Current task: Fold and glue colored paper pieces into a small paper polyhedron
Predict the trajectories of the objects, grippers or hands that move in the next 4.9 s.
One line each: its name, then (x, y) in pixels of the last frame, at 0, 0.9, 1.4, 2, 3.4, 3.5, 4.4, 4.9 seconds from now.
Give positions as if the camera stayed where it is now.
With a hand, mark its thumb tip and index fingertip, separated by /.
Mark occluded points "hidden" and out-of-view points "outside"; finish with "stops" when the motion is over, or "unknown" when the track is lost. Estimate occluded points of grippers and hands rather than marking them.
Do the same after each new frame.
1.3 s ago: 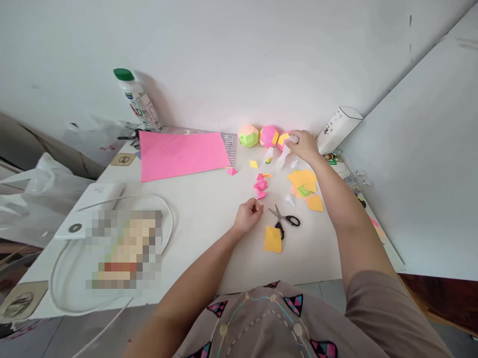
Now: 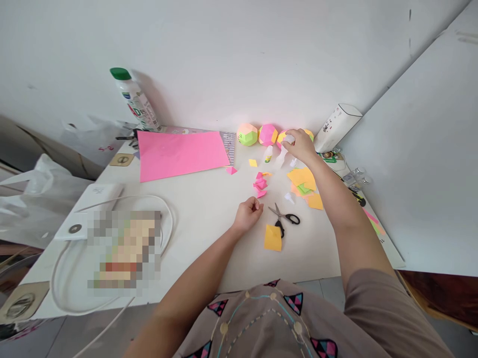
glue bottle with yellow-green label: (287, 144) (287, 143) (286, 146) (285, 151) (287, 145) (288, 145) (300, 132) (293, 137)
right hand: (283, 143)/(284, 134) (280, 144)/(284, 134) (279, 161)/(287, 146) (267, 179)/(272, 176) (267, 181)/(285, 179) (266, 181)/(285, 179) (268, 181)/(286, 173) (266, 186)/(288, 184)

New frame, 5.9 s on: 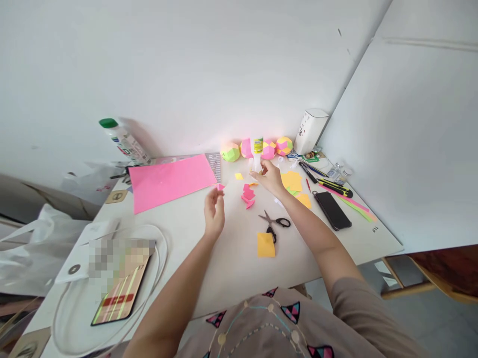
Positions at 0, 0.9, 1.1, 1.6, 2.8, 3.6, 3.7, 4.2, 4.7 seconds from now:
yellow paper square: (266, 245) (266, 245) (266, 245) (266, 245) (275, 192) (259, 202) (260, 203) (256, 211) (255, 221)
folded pink paper piece: hidden hidden hidden hidden (247, 198) (238, 217) (239, 221) (240, 220) (240, 224)
left hand: (220, 194)/(217, 187) (223, 200)/(221, 195) (224, 200)/(222, 195) (224, 202)/(223, 197) (246, 195)/(243, 199) (240, 216)/(236, 223) (242, 218)/(237, 224) (239, 217)/(242, 224) (240, 222)/(244, 227)
right hand: (251, 172)/(258, 168) (262, 173)/(266, 165) (270, 181)/(272, 176) (259, 235)/(257, 225) (282, 190)/(284, 194) (268, 203)/(269, 204) (270, 204)/(271, 207) (264, 212)/(269, 217) (260, 219)/(266, 221)

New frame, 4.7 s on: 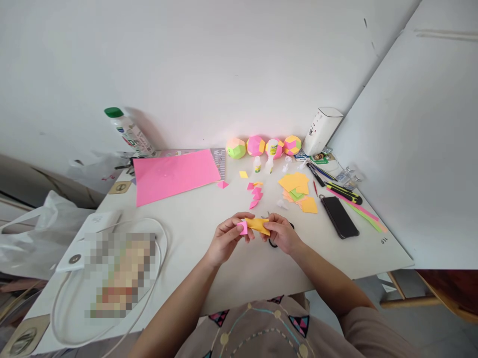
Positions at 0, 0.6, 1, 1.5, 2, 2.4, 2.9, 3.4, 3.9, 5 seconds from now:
yellow paper square: (258, 226) (258, 222) (263, 223) (264, 221) (269, 218) (264, 223) (262, 224) (260, 224) (259, 223) (257, 228)
folded pink paper piece: (243, 228) (237, 221) (243, 227) (245, 227) (248, 231) (251, 230) (252, 230) (254, 231) (255, 233) (251, 229)
left hand: (243, 226)/(246, 231) (237, 219)/(239, 217) (243, 226)/(245, 226) (245, 227)/(247, 224) (248, 228)/(251, 230) (254, 231)/(254, 231) (257, 229)/(256, 233) (254, 227)/(257, 230) (258, 229)/(258, 230) (254, 226)/(255, 228)
right hand: (263, 223)/(270, 225) (267, 234)/(263, 213) (263, 227)/(264, 225) (261, 227)/(261, 223) (269, 221)/(267, 220) (266, 224)/(266, 230) (265, 225)/(268, 232) (265, 227)/(265, 233) (265, 227)/(264, 234) (265, 231)/(267, 238)

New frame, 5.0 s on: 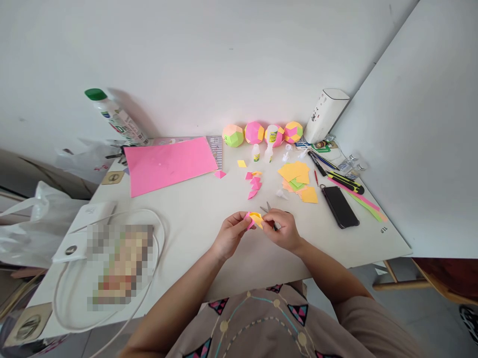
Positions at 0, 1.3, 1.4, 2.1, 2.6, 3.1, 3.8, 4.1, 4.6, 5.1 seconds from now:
yellow paper square: (256, 219) (245, 194) (245, 194) (246, 221) (257, 213) (255, 214) (263, 215) (266, 212) stops
folded pink paper piece: (249, 220) (227, 204) (226, 203) (232, 207) (234, 208) (238, 212) (238, 215) (241, 220) stops
folded pink paper piece: (252, 193) (239, 194) (238, 194) (247, 200) (245, 209) (246, 216) (249, 211) (250, 215) stops
left hand: (252, 217)/(254, 219) (227, 201)/(227, 205) (226, 200)/(227, 204) (234, 204)/(234, 209) (236, 206)/(235, 211) (240, 210)/(240, 215) (238, 211)/(240, 215) (240, 216)/(242, 219) stops
right hand: (264, 222)/(266, 229) (245, 193)/(244, 194) (246, 194)/(245, 195) (255, 221)/(252, 224) (261, 215)/(255, 216) (259, 217)/(252, 215) (267, 217)/(261, 218) (269, 214)/(266, 217) stops

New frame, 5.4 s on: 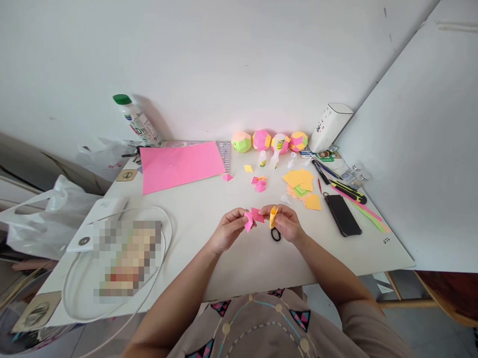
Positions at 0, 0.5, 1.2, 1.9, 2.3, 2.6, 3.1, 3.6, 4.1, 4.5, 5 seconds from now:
yellow paper square: (273, 215) (272, 216) (271, 216) (269, 218) (266, 220) (265, 221) (259, 225) (265, 214) (259, 214) stops
folded pink paper piece: (258, 215) (257, 215) (257, 215) (256, 217) (255, 220) (255, 220) (251, 220) (251, 227) (256, 228) (256, 226) (257, 231)
left hand: (248, 217)/(250, 221) (248, 216)/(248, 222) (249, 216)/(249, 221) (248, 214)/(248, 221) (249, 215)/(246, 222) (249, 216)/(247, 223) (249, 212)/(247, 218) (251, 221)/(247, 223) (257, 223)/(254, 224) stops
right hand: (275, 216)/(273, 219) (275, 217)/(271, 220) (274, 218)/(270, 219) (272, 219)/(269, 221) (269, 222)/(265, 224) (269, 223)/(265, 225) (265, 226)/(263, 229) (270, 216)/(270, 221) stops

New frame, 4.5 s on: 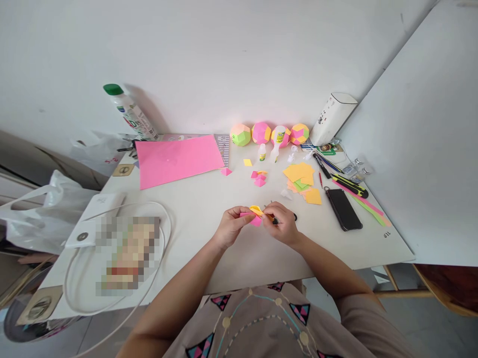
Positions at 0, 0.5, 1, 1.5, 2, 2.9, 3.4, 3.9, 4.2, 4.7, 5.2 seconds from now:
yellow paper square: (256, 211) (259, 210) (257, 213) (263, 209) (275, 209) (264, 222) (264, 215) (260, 191) (262, 190) (260, 193) (260, 214)
folded pink paper piece: (246, 216) (249, 217) (248, 217) (249, 216) (246, 214) (241, 210) (236, 205) (242, 207) (244, 204) (235, 199) (234, 197)
folded pink paper piece: (256, 221) (256, 226) (256, 225) (255, 224) (254, 220) (250, 214) (246, 210) (248, 217) (248, 214) (239, 206) (240, 203)
folded pink paper piece: (260, 181) (260, 181) (260, 181) (260, 181) (260, 181) (260, 181) (260, 181) (260, 181) (260, 183) (260, 184) (253, 201)
left hand: (255, 215)/(254, 214) (256, 218)/(256, 219) (257, 216)/(255, 218) (256, 217)/(255, 217) (253, 215)/(253, 214) (247, 208)/(247, 210) (247, 203)/(247, 208) (252, 213)/(250, 215) (249, 208)/(248, 214) (238, 198)/(239, 204) (238, 198)/(238, 204)
right hand: (265, 215)/(264, 220) (267, 214)/(268, 219) (265, 216)/(266, 222) (268, 210)/(270, 216) (276, 208)/(276, 213) (270, 223)/(267, 225) (268, 215)/(265, 217) (263, 193)/(263, 193) (265, 192)/(264, 192) (264, 197)/(264, 198) (265, 216)/(266, 218)

